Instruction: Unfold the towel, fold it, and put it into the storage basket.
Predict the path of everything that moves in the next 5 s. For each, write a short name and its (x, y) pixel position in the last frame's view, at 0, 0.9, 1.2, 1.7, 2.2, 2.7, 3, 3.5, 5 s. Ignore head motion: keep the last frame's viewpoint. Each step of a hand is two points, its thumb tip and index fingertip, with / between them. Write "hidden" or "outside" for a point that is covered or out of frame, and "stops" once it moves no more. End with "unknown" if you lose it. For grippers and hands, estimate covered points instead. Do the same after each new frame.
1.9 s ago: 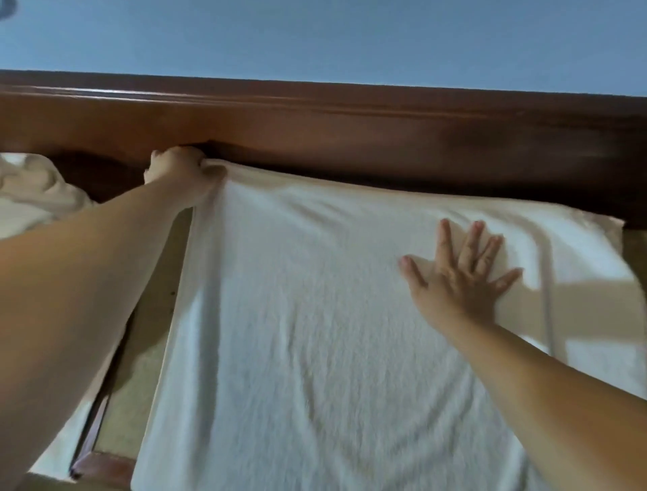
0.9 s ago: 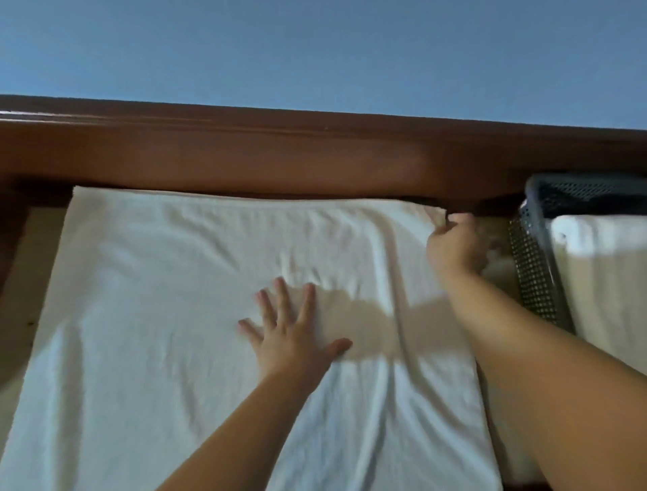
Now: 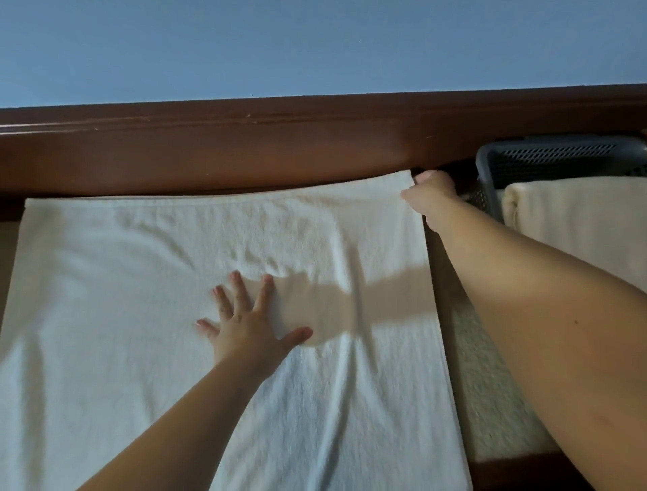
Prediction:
white towel with gold hotel lettering: (227, 349) (203, 368) (173, 377) (187, 368) (167, 392) (206, 397) (227, 381) (221, 378) (265, 387)
left hand: (311, 327)/(264, 272) (197, 350)/(193, 311) (24, 354)/outside (30, 311)/(31, 309) (25, 247)/(26, 244) (146, 250)/(159, 216) (161, 276)/(205, 280) (212, 218)/(229, 205) (267, 273)/(292, 276)
right hand: (406, 194)/(415, 183) (374, 390)/(408, 362) (101, 478)/(123, 461) outside outside outside outside outside outside

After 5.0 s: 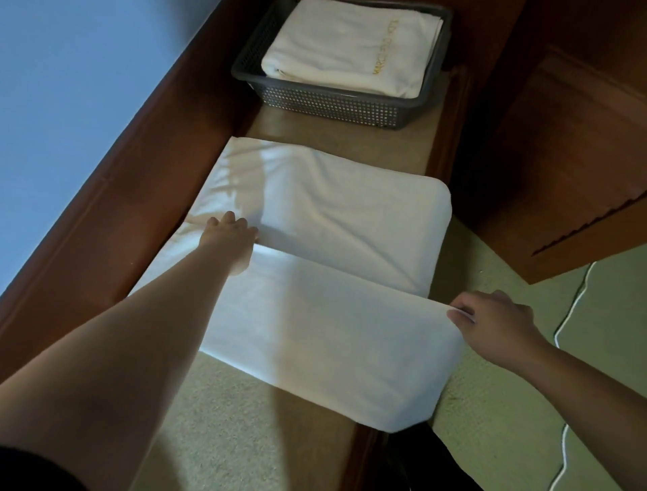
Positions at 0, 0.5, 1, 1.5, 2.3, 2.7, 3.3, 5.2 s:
white towel with gold hotel lettering: (313, 278) (323, 268) (327, 267) (312, 265) (326, 252) (320, 241) (323, 257) (293, 313)
left hand: (235, 247)/(250, 237) (223, 224)/(226, 218) (197, 219)/(204, 210) (309, 296)/(281, 265) (343, 239)/(319, 207) (379, 197)/(384, 159) (267, 186)/(274, 181) (177, 293)/(175, 299)
right hand: (452, 305)/(455, 312) (459, 291)/(461, 296) (466, 288)/(467, 295) (490, 363)/(482, 341) (435, 244)/(433, 219) (421, 202)/(433, 169) (425, 234)/(432, 227) (454, 447)/(424, 414)

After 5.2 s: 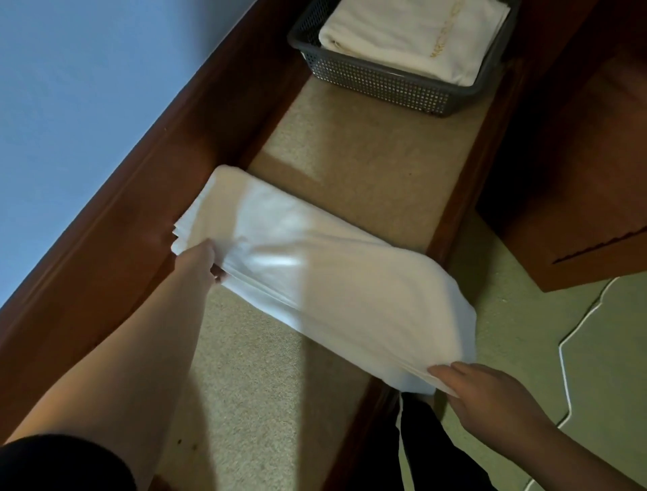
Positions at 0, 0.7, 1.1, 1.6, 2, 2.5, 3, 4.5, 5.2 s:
white towel with gold hotel lettering: (323, 278) (311, 273) (330, 279) (337, 279) (345, 282) (399, 297) (421, 260) (269, 234) (252, 229)
left hand: (217, 245)/(213, 251) (334, 312)/(329, 329) (367, 340)/(368, 353) (419, 383)/(418, 392) (445, 356)/(421, 372) (480, 418)/(468, 426) (395, 402)/(406, 376) (202, 211)/(184, 214) (262, 236)/(231, 233)
right hand: (459, 417)/(435, 384) (432, 324)/(424, 302) (433, 285)/(437, 265) (445, 289)/(449, 280) (459, 306)/(456, 298) (519, 306)/(490, 277) (517, 197)/(478, 217) (229, 195)/(217, 176) (259, 230)/(233, 208)

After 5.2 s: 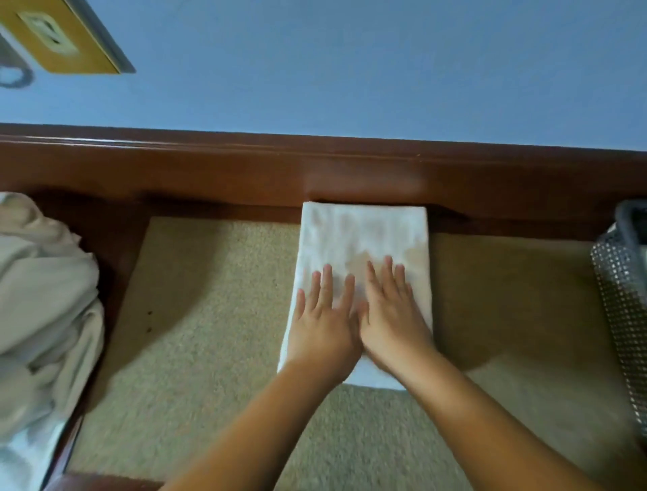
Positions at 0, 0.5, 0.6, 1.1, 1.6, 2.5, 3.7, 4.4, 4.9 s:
white towel with gold hotel lettering: (359, 289) (361, 295) (361, 297) (362, 299) outside (377, 360) (505, 448) outside outside
left hand: (356, 305)/(344, 269) (346, 337)/(331, 296) (348, 372)/(334, 322) (313, 372)/(326, 322) (302, 436)/(318, 400) (327, 260)/(299, 239) (398, 374)/(391, 389) outside outside
right hand: (361, 297)/(371, 257) (369, 339)/(379, 301) (375, 370)/(382, 324) (397, 375)/(394, 324) (522, 470)/(490, 420) (439, 267)/(453, 233) (582, 376)/(551, 387) outside outside

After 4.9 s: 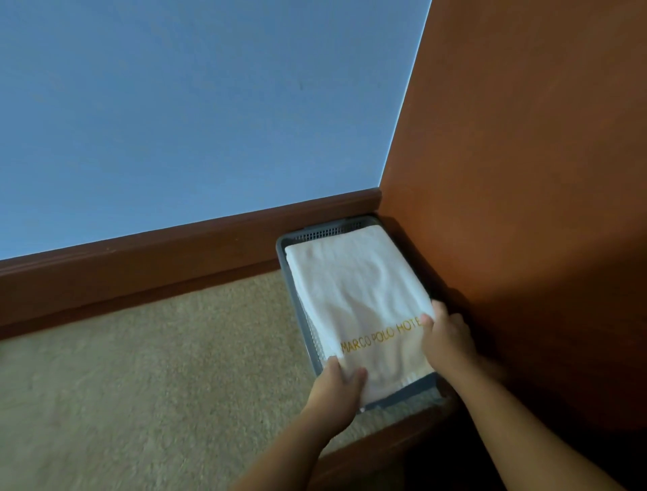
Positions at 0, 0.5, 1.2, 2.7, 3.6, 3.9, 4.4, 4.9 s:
white towel with gold hotel lettering: (362, 309) (359, 291) (347, 285) (347, 272) (343, 294) hidden hidden hidden
left hand: (362, 367)/(351, 367) (320, 288)/(302, 295) (311, 272)/(299, 280) (330, 260)/(312, 234) (368, 347)/(335, 286) (247, 378)/(217, 329) outside outside
right hand: (426, 315)/(432, 305) (391, 273)/(394, 254) (392, 259)/(398, 253) (357, 242)/(359, 221) (362, 293)/(367, 267) (298, 318)/(289, 286) outside outside

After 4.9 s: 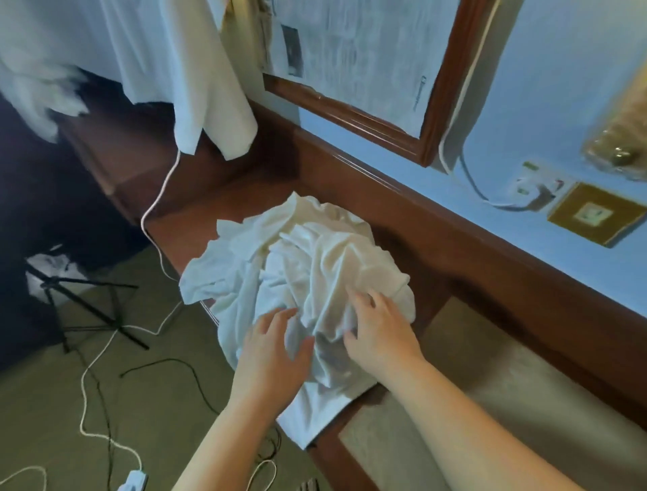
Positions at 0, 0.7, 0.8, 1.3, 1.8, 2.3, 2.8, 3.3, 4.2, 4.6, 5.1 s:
white towel: (323, 289) (328, 311) (344, 303) (573, 135) outside hidden hidden hidden hidden hidden hidden
left hand: (310, 335)/(295, 304) (334, 263)/(330, 239) (354, 219)/(352, 214) (508, 78)/(461, 67) unknown
right hand: (343, 327)/(350, 286) (368, 235)/(372, 239) (404, 193)/(411, 195) unknown

